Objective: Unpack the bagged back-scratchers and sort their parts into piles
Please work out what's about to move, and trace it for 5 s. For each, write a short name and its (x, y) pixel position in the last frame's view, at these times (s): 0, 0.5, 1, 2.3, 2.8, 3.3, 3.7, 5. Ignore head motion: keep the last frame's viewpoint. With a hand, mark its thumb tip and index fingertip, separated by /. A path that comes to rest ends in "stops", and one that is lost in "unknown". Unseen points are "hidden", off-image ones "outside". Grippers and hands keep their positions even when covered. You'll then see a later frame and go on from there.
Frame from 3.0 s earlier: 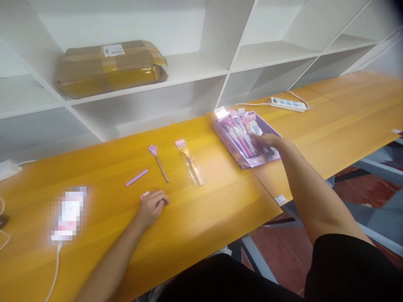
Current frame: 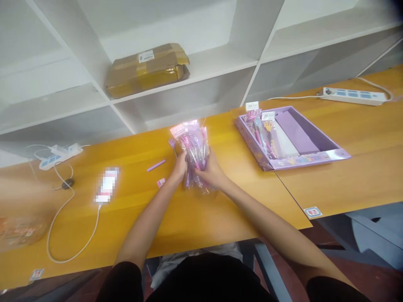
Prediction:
large bundle of bagged back-scratchers: (195, 153) (209, 156) stops
small bundle of bagged back-scratchers: (263, 136) (259, 130) (265, 125) (318, 115) (306, 113) (295, 111) (296, 107) (193, 166)
left hand: (188, 148)/(192, 149) (192, 179)/(182, 163) (174, 178)/(168, 168) (167, 186)/(166, 182) (170, 184)/(169, 181) (168, 187)/(167, 183) (182, 182)/(181, 174) (196, 175)/(175, 164)
right hand: (192, 169)/(201, 145) (253, 136)/(271, 131) (263, 144)/(273, 136) (323, 118)/(321, 113) unknown

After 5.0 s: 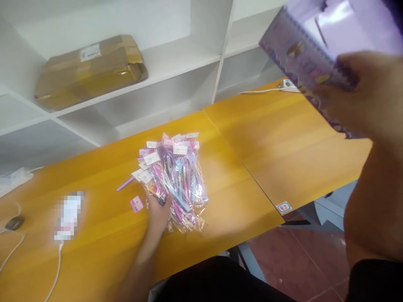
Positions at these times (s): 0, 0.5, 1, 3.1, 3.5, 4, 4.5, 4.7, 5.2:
large bundle of bagged back-scratchers: (183, 172) (183, 172) (183, 172) (183, 172) (183, 172) (172, 192) (171, 198) (169, 197) (169, 194)
small bundle of bagged back-scratchers: (167, 185) (172, 192) (168, 187) (165, 187) (155, 190) hidden hidden hidden hidden
purple display box: hidden (270, 140) (264, 139) hidden (274, 132) stops
folded purple cardboard insert: hidden (262, 135) (262, 130) (271, 117) stops
left hand: (172, 191)/(149, 181) (172, 198)/(153, 185) (172, 194)/(152, 183) (169, 193)/(149, 183) (148, 189)/(133, 181) (149, 226)/(137, 212) (143, 209)/(139, 198) (152, 212)/(147, 209) (145, 210)/(129, 193)

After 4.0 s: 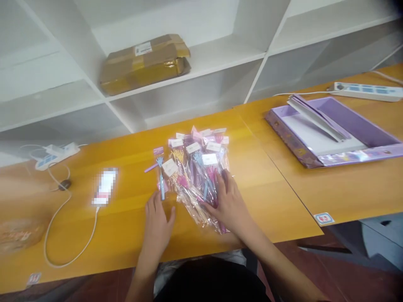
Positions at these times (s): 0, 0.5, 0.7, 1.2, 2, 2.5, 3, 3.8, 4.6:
large bundle of bagged back-scratchers: (201, 174) (199, 181) (197, 179) (197, 177) (192, 175) (202, 170) (213, 161) (176, 163) (161, 160)
purple back-scratcher with metal shaft: hidden hidden hidden hidden hidden (176, 158) (176, 158) (151, 158) (136, 163)
left hand: (171, 206)/(162, 191) (166, 191)/(163, 180) (175, 194)/(171, 191) (169, 191)/(155, 174) (191, 184)/(173, 169) (206, 179)/(191, 160) (219, 176)/(205, 154) (158, 171)/(152, 159) (137, 178)/(138, 168)
right hand: (202, 201)/(216, 173) (213, 191)/(227, 172) (215, 182)/(230, 161) (215, 179)/(231, 159) (179, 183)/(203, 159) (201, 171)/(211, 158) (206, 163)/(222, 146) (173, 167)/(186, 149) (154, 175)/(158, 150)

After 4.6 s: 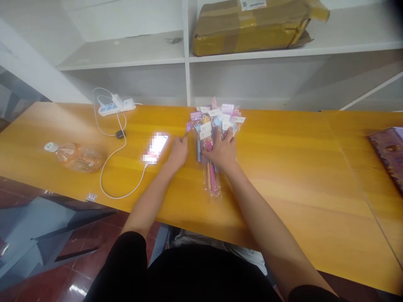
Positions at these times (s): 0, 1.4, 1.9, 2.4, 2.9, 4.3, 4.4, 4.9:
large bundle of bagged back-scratchers: (214, 138) (189, 132) (172, 128) (168, 130) stops
purple back-scratcher with metal shaft: (187, 133) (170, 175) (149, 185) (148, 186) (148, 186) (244, 138) (267, 151) (322, 135)
purple handle sleeve: hidden (161, 191) (136, 206) hidden hidden hidden hidden (274, 137)
pink label card: hidden (171, 185) (150, 198) (150, 197) (150, 198) (216, 166) (222, 164) (222, 164)
smartphone with charging cable: (156, 148) (156, 148) (156, 148) (133, 149) (127, 151) (128, 146) stops
left hand: (185, 147)/(187, 138) (170, 194)/(172, 187) (146, 205)/(150, 201) (146, 205)/(149, 201) (145, 206)/(148, 202) (230, 162)/(239, 162) (244, 169)/(254, 167) (290, 145)/(284, 136)
right hand: (205, 150)/(219, 126) (183, 139)/(197, 123) (155, 135)/(173, 121) (144, 154)/(137, 149) (137, 155)/(130, 151) (281, 156)/(257, 147) (270, 158)/(250, 153) (325, 138)/(309, 144)

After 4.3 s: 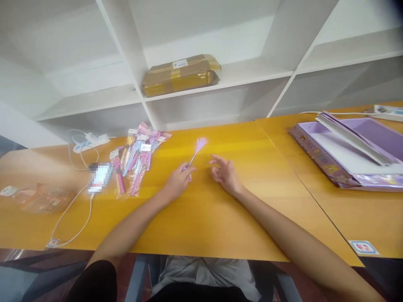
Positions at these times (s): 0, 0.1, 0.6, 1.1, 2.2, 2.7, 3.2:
purple back-scratcher with metal shaft: (196, 153) (214, 160) (253, 141) (243, 143) (236, 146) (230, 146) (232, 144)
purple handle sleeve: hidden hidden (219, 148) hidden (168, 155) stops
bagged pink back-scratcher: hidden hidden hidden (145, 166) (142, 168) (151, 190) (148, 157)
left hand: (189, 175)/(197, 173) (199, 179)/(208, 175) (234, 152)/(229, 146) unknown
right hand: (219, 162)/(208, 158) (212, 165)/(204, 165) (253, 143)/(248, 149) (241, 152)/(240, 146) (237, 152)/(238, 153) (230, 150)/(227, 148) (230, 155)/(227, 156)

